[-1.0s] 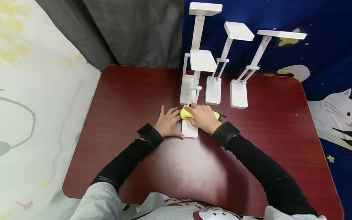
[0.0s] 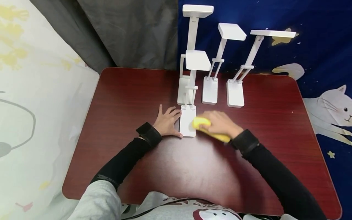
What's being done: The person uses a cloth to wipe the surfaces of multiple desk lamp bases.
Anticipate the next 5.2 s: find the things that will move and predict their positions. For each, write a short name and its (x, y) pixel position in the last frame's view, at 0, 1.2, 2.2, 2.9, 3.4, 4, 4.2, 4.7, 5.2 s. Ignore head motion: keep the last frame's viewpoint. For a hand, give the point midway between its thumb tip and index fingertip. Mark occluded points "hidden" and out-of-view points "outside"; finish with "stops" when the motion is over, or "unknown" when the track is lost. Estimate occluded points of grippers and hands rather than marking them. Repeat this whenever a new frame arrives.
yellow cleaning cloth: hidden (210, 146) (212, 120) (189, 144) (202, 143) (190, 144) (190, 140) (215, 140) (201, 119)

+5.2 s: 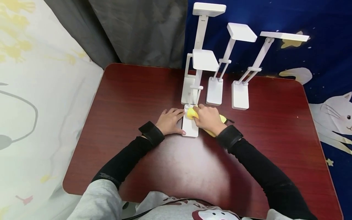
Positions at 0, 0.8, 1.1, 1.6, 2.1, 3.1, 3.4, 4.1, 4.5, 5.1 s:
yellow cleaning cloth: (205, 120) (207, 150) (202, 116) (198, 132) (204, 155) (207, 146) (209, 136) (199, 130) (201, 142) (211, 148)
white folding desk lamp: (196, 90) (196, 90) (196, 90) (196, 90) (196, 90) (196, 90) (196, 90) (196, 90) (196, 90) (189, 95)
right hand: (197, 112) (197, 139) (194, 109) (191, 124) (194, 144) (198, 138) (198, 129) (191, 123) (192, 135) (198, 141)

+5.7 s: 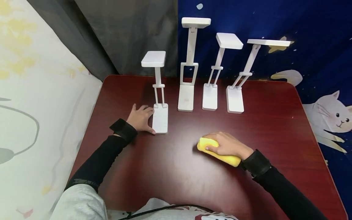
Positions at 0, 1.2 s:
white folding desk lamp: (159, 89) (161, 67)

